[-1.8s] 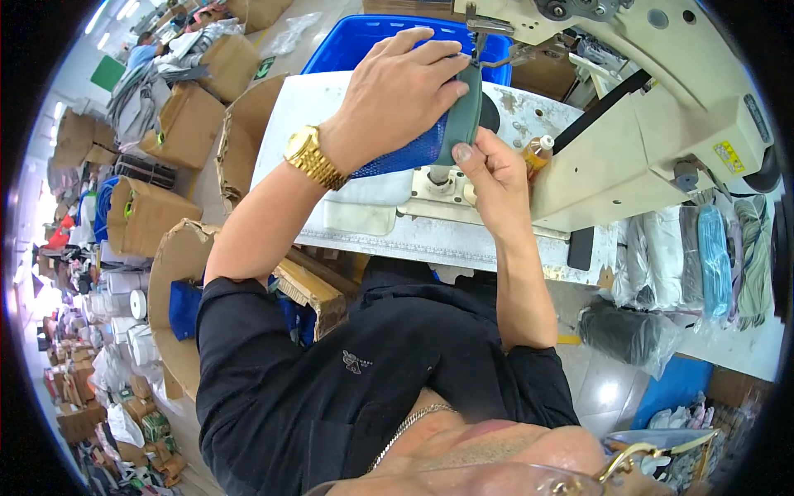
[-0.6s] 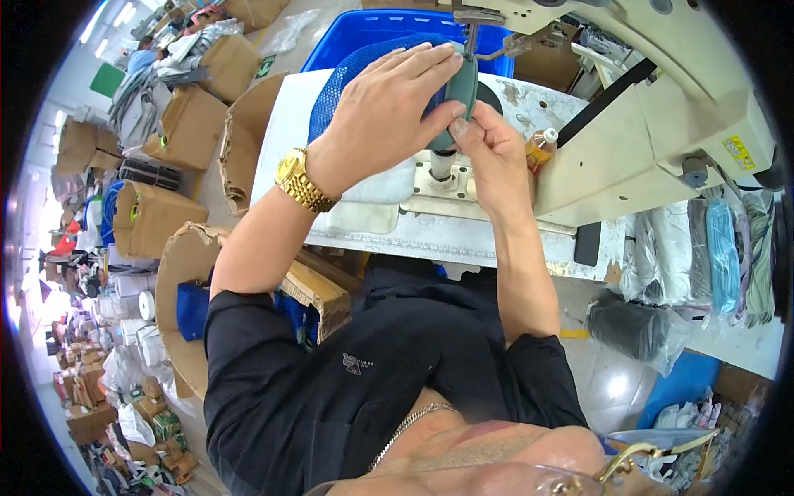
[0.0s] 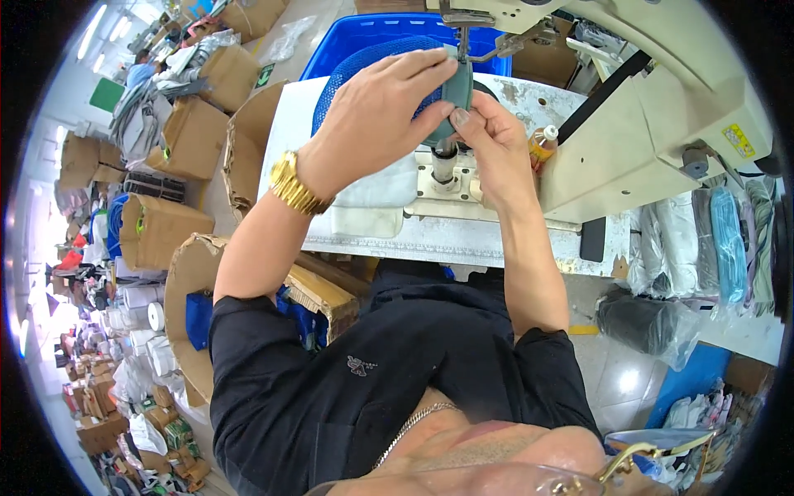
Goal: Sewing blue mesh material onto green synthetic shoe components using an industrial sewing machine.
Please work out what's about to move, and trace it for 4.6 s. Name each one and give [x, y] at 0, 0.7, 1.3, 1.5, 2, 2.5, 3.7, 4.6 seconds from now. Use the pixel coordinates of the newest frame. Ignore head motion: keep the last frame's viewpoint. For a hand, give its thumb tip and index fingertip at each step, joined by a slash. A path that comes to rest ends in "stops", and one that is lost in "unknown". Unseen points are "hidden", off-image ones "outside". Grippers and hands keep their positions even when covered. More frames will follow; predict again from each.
blue mesh piece with green trim: [431, 94] [424, 91] [421, 82] [416, 85] [402, 118] [402, 130] [424, 146] [445, 144]
left hand: [446, 104]/[453, 61] [446, 99]/[451, 53] [444, 89]/[449, 44] [444, 94]/[449, 48] [447, 85]/[447, 46] [445, 73]/[453, 45] [444, 65]/[452, 47] [451, 51]/[448, 42]
right hand: [454, 113]/[445, 99] [454, 112]/[447, 94] [453, 103]/[443, 94] [452, 103]/[441, 101] [458, 92]/[444, 94] [444, 93]/[441, 99] [464, 82]/[464, 80] [484, 80]/[480, 63]

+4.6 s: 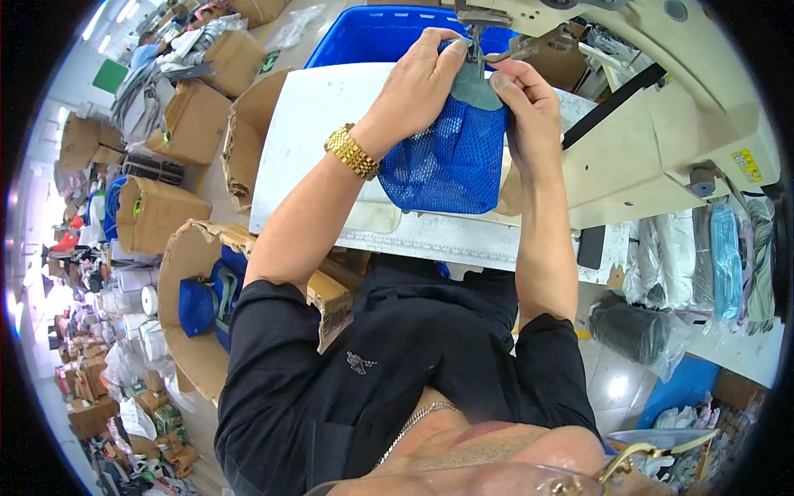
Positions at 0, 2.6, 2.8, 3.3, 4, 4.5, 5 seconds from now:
blue mesh piece with green trim: [449, 143] [441, 172] [426, 180] [399, 5] [377, 61] [400, 68] hidden
left hand: [461, 49]/[458, 39] [430, 159]/[417, 139] [426, 158]/[415, 137] [440, 30]/[453, 21] [364, 6]/outside [303, 173]/[304, 161] [277, 314]/[272, 311]

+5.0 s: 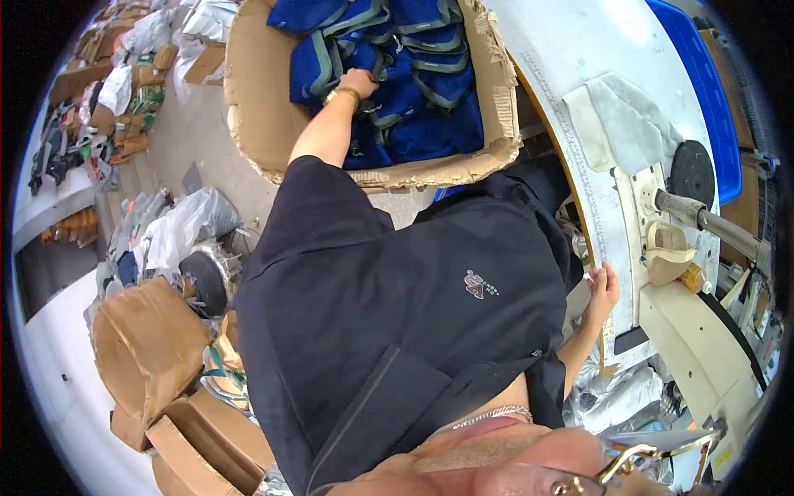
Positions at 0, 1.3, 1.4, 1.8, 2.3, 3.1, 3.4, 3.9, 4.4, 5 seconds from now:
blue mesh piece with green trim: [382, 99] [655, 190] [640, 210] [626, 250] [641, 314] [715, 242] [724, 241] [743, 268] [742, 252] [741, 245]
left hand: [368, 84]/[363, 76] [605, 122]/[616, 122] [602, 156]/[613, 158] [586, 164]/[594, 174] [697, 294]/[683, 274] [739, 259]/[747, 237] [750, 248]/[759, 210] [754, 251]/[758, 224] [758, 243]/[759, 230] [763, 242]/[763, 231]
right hand: [601, 266]/[601, 258] [648, 273]/[651, 248] [650, 285]/[655, 265] [660, 297]/[655, 281] [710, 290]/[693, 274] [763, 238]/[758, 222] [764, 245]/[758, 232] [745, 280]/[759, 279] [745, 267]/[758, 267] [755, 265]/[754, 256]

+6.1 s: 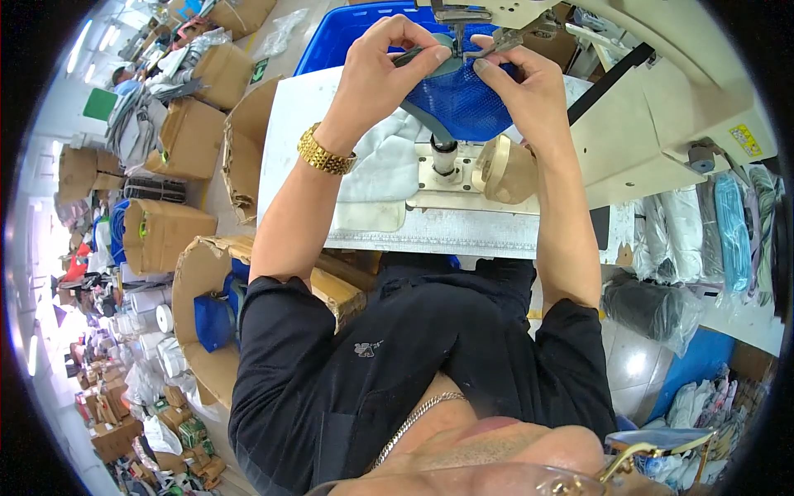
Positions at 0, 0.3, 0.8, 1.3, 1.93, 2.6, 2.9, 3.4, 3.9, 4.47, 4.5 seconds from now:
blue mesh piece with green trim: [457, 92] [459, 88] [459, 87] [457, 82] [457, 76] [481, 80] [480, 78] [485, 79] [490, 85] [495, 92] [497, 92]
left hand: [445, 57]/[433, 50] [446, 57]/[431, 52] [440, 56]/[424, 55] [444, 59]/[424, 62] [423, 102]/[447, 87] [426, 90]/[446, 74] [432, 98]/[448, 80] [439, 100]/[449, 82] [442, 102]/[448, 85] [442, 96]/[447, 76] [442, 96]/[447, 76]
right hand: [477, 66]/[481, 65] [478, 61]/[469, 43] [469, 52]/[459, 33] [464, 52]/[464, 41] [478, 124]/[445, 116] [513, 136]/[492, 118] [516, 130]/[491, 116] [526, 119]/[510, 108] [523, 130]/[506, 114] [526, 140]/[507, 120] [526, 142]/[506, 122]

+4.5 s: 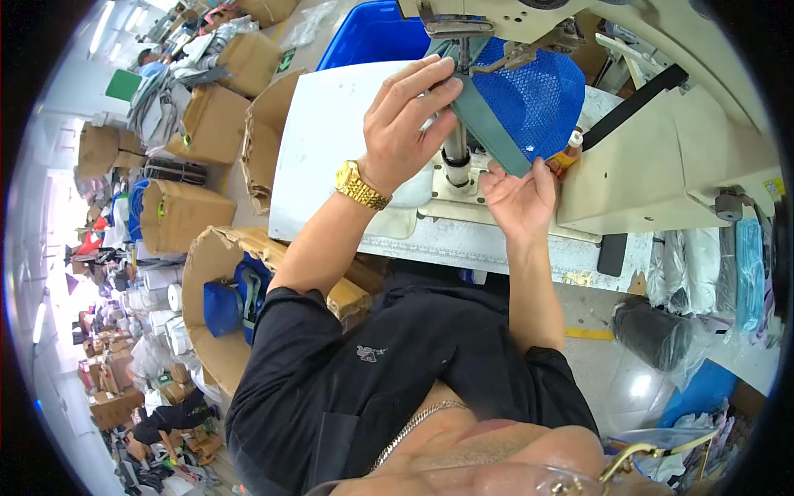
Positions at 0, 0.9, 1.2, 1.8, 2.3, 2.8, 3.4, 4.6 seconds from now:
blue mesh piece with green trim: [514, 105] [514, 121] [515, 127] [517, 139] [519, 139] [522, 133] [526, 122] [515, 109]
right hand: [542, 161]/[523, 137] [517, 184]/[489, 164] [503, 202]/[469, 179] [554, 189]/[562, 166] [555, 188]/[560, 166] [562, 176]/[566, 152] [567, 159]/[569, 139] [528, 150]/[543, 104]

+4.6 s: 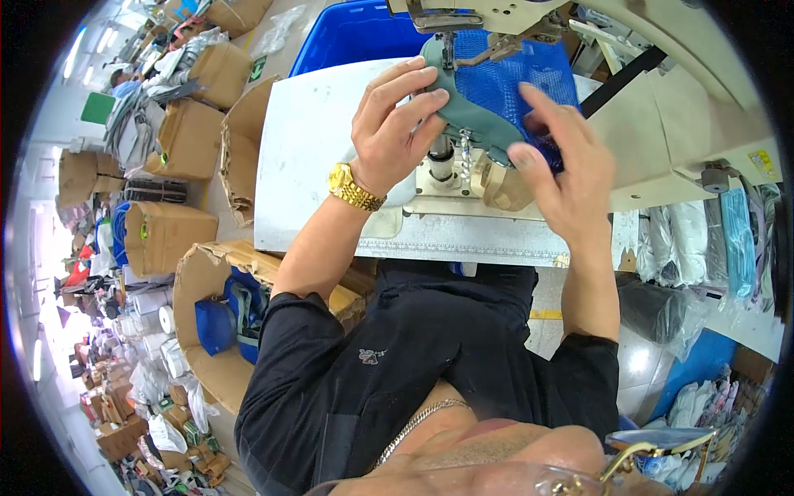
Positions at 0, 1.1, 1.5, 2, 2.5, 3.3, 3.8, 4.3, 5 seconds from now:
blue mesh piece with green trim: [499, 99] [491, 131] [467, 143] [426, 151] [414, 145] [415, 139] [414, 133] [414, 130] [435, 136]
left hand: [441, 106]/[443, 91] [427, 88]/[440, 72] [440, 99]/[429, 79] [420, 81]/[405, 65] [439, 103]/[428, 55] [427, 107]/[429, 52] [436, 91]/[433, 48] [436, 70]/[424, 42] [431, 84]/[420, 66]
right hand: [515, 139]/[527, 93] [507, 112]/[487, 74] [480, 124]/[482, 75] [433, 149]/[471, 84] [436, 145]/[470, 86] [467, 108]/[483, 81] [438, 122]/[465, 66] [440, 99]/[459, 51] [470, 120]/[459, 108]

